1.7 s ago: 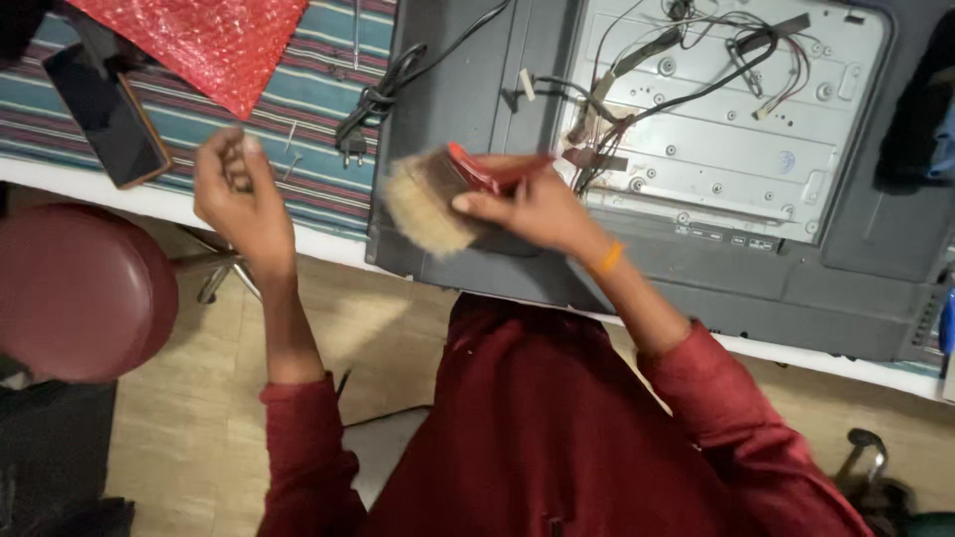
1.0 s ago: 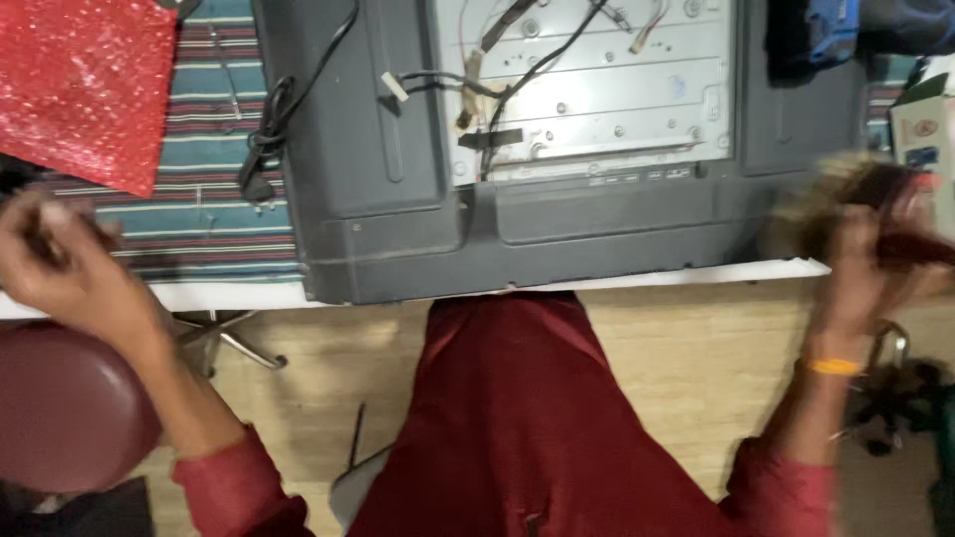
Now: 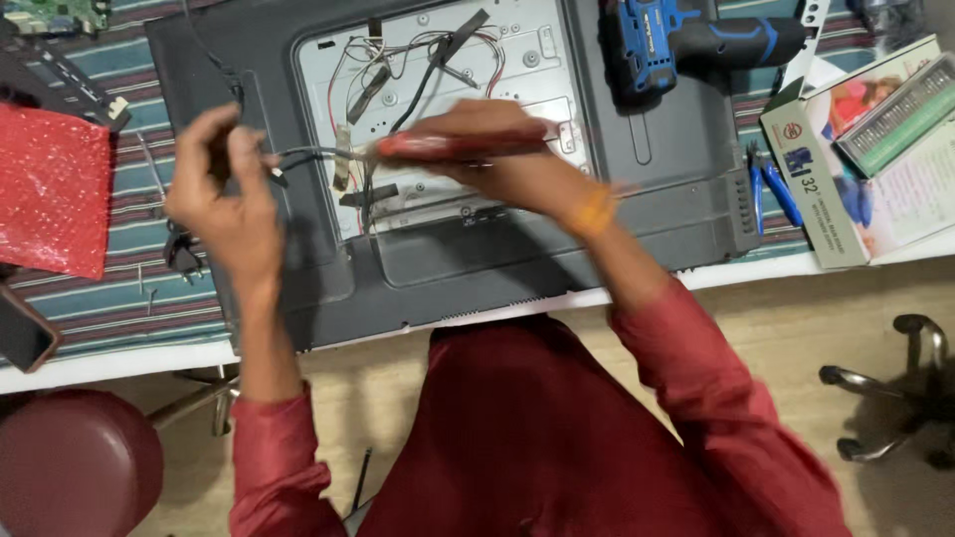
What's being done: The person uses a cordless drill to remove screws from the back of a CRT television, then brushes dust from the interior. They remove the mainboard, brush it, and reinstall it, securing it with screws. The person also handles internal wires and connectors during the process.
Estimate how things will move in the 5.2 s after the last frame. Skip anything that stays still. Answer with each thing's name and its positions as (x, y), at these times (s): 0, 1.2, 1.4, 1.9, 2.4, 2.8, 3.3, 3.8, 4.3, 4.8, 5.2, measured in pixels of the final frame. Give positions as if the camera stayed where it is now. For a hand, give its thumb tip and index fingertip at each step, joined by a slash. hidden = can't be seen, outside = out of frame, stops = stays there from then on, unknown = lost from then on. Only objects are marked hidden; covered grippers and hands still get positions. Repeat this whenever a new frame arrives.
red-handled paintbrush: (433, 146) (652, 89) (516, 89) (637, 185) (848, 112) (901, 167) (691, 182) outside outside outside outside
blue and black cordless drill: (679, 42) (679, 42) (679, 42) (679, 42) (679, 42) (679, 42) outside (273, 29) (259, 118) (656, 52) (681, 24)
short black cable with white connector: (306, 154) (306, 154) (306, 154) (341, 145) (326, 168) stops
left hand: (233, 134)/(229, 118) (112, 239)/(101, 225) (338, 203)/(320, 164) (321, 142)/(316, 142) (223, 147)/(195, 130) (642, 99)/(645, 41) outside (426, 64)/outside (438, 161)/(355, 64) (726, 95)/outside (752, 66)/outside
right hand: (472, 166)/(448, 136) (624, 128)/(651, 102) (512, 133)/(516, 97) (646, 193)/(670, 178) (744, 111)/(742, 118) (835, 143)/(860, 136) (702, 167)/(748, 121) (700, 4)/outside outside outside (897, 139)/(936, 109)

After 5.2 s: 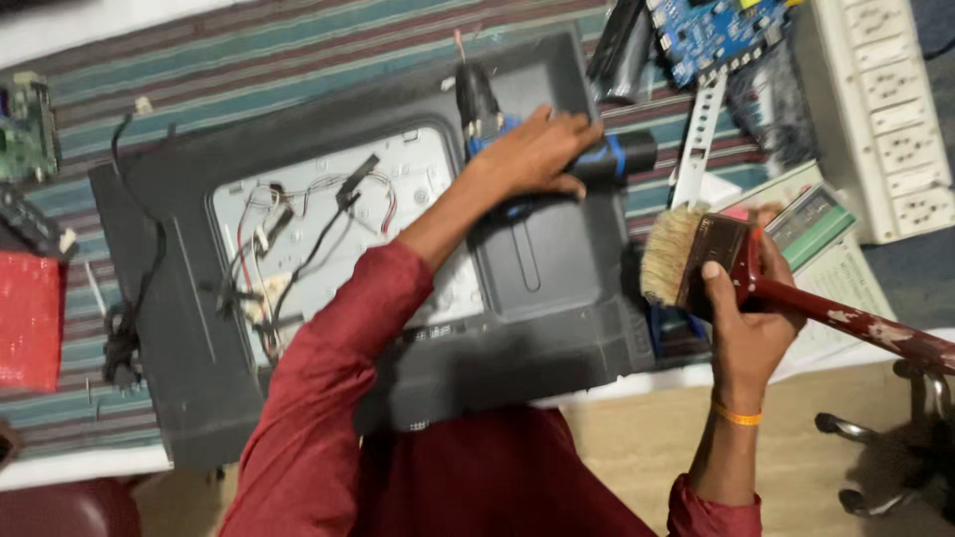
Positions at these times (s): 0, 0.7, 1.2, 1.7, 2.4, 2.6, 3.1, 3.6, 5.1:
red-handled paintbrush: (754, 279) (554, 285) (680, 430) (369, 437) (239, 456) (417, 364) (450, 286) (439, 247) (222, 182)
blue and black cordless drill: (530, 157) (467, 191) stops
long black internal cable: (309, 257) (309, 257) (309, 257) (309, 257) (309, 257) (309, 257) (282, 268) (238, 327) (298, 352)
left hand: (578, 197)/(596, 133) (218, 278)/(203, 253) (71, 407)/(53, 387) outside outside (133, 367)/(117, 340) (289, 255)/(260, 235) (201, 297)/(211, 291) (340, 378)/(338, 364)
right hand: (696, 266)/(728, 235) (541, 292)/(555, 275) (629, 426)/(621, 407) (309, 456)/(328, 407) (270, 453)/(272, 416) (372, 372)/(396, 336) (413, 297)/(437, 260) (403, 262)/(424, 223) (263, 221)/(257, 215)

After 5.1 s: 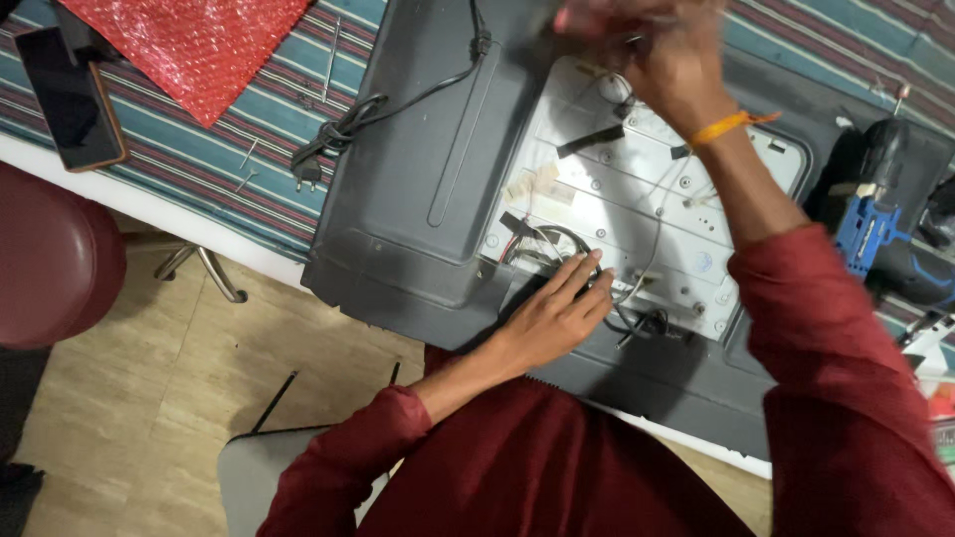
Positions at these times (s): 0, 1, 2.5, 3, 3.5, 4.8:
red-handled paintbrush: (612, 22) (496, 73) (503, 205) (357, 315) (212, 271) (596, 363)
long black internal cable: (582, 261) (572, 241) (581, 291) (581, 291) (581, 291) (575, 169)
left hand: (592, 310)/(600, 297) (583, 304)/(594, 289) (538, 169)/(558, 152) (224, 42)/(220, 51) (91, 110)/(78, 111) (625, 108)/(618, 131)
right hand: (605, 95)/(601, 82) (483, 135)/(491, 97) (482, 247)/(484, 224) (362, 295)/(346, 250) (189, 321)/(169, 266) (588, 363)/(624, 342)

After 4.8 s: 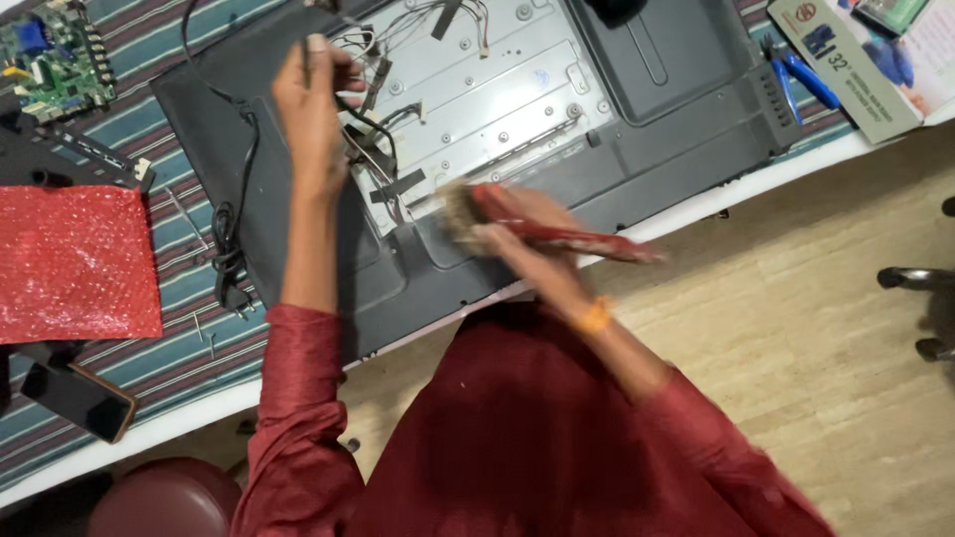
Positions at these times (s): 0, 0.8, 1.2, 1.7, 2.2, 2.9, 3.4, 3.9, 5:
red-handled paintbrush: (515, 224) (761, 61) (785, 99) (784, 56) (685, 174) (690, 151) (690, 151) (699, 160) (736, 364)
blue mainboard: hidden hidden hidden hidden outside outside outside (570, 203) (707, 276)
long black internal cable: (358, 116) (312, 140) (321, 132) (342, 121) (387, 106) (475, 104) stops
left hand: (323, 45)/(347, 65) (288, 96)/(302, 111) (294, 89)/(305, 111) (317, 83)/(321, 97) (379, 42)/(359, 27) (539, 120)/(523, 108) (647, 58)/(657, 43) (510, 213)/(526, 201) (616, 292)/(608, 267)
right hand: (500, 227)/(509, 188) (689, 65)/(694, 36) (725, 143)/(732, 120) (759, 60)/(772, 59) (697, 185)/(712, 178) outside outside (678, 202)/(730, 145) (744, 353)/(773, 327)

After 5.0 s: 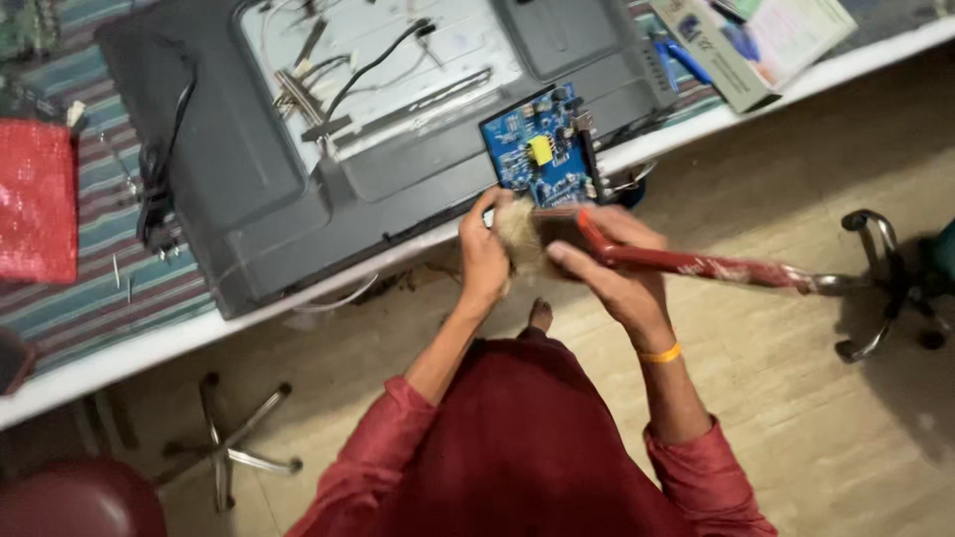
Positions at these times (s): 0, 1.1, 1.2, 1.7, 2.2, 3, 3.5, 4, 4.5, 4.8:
red-handled paintbrush: (604, 249) (735, 116) (685, 174) (649, 250) (636, 225) (627, 129) (483, 194) (490, 227) (652, 125) (693, 94)
blue mainboard: (542, 149) (642, 189) (639, 196) (602, 174) (479, 197) (416, 143) (372, 84) (432, 82) (406, 98) (407, 82)
left hand: (499, 207)/(500, 198) (588, 207)/(583, 203) (579, 209)/(578, 209) (550, 213)/(551, 207) (460, 218)/(470, 215) (384, 154)/(410, 152) (432, 90)/(446, 128) (463, 76)/(478, 120) (451, 69)/(474, 115) (446, 54)/(465, 107)
right hand: (596, 224)/(613, 195) (678, 137)/(694, 104) (682, 156)/(693, 126) (634, 260)/(644, 238) (599, 237)/(616, 226) (569, 121)/(587, 98) (459, 188)/(457, 145) (464, 203)/(443, 173) (548, 128)/(543, 91) (632, 74)/(651, 51)

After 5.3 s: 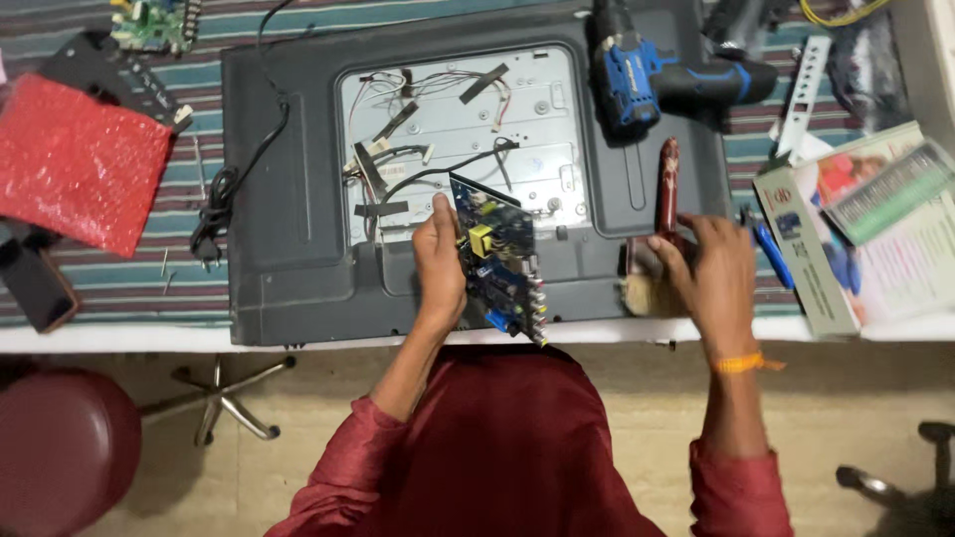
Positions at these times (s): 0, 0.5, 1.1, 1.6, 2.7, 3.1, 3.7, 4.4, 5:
red-handled paintbrush: (660, 239) (669, 203) stops
blue mainboard: (497, 261) (655, 191) (544, 112) (510, 141) (512, 176) (502, 173) (505, 173) (511, 150) (512, 142)
long black internal cable: (440, 169) (416, 170) (390, 164) (424, 97) (408, 135) (408, 135) (408, 135) (458, 49) outside
left hand: (442, 201)/(458, 242) (502, 166)/(530, 140) (387, 72)/(380, 62) (433, 109)/(432, 83) (455, 219)/(459, 199) (454, 218)/(457, 201) (454, 217)/(456, 200) (476, 123)/(469, 77) (421, 56)/(401, 37)
right hand: (650, 246)/(675, 223) (684, 188)/(726, 146) (571, 114)/(607, 60) (531, 125)/(544, 80) (536, 140)/(537, 139) (536, 140)/(553, 135) (534, 151)/(555, 136) (546, 125)/(552, 96) (542, 127)/(551, 93)

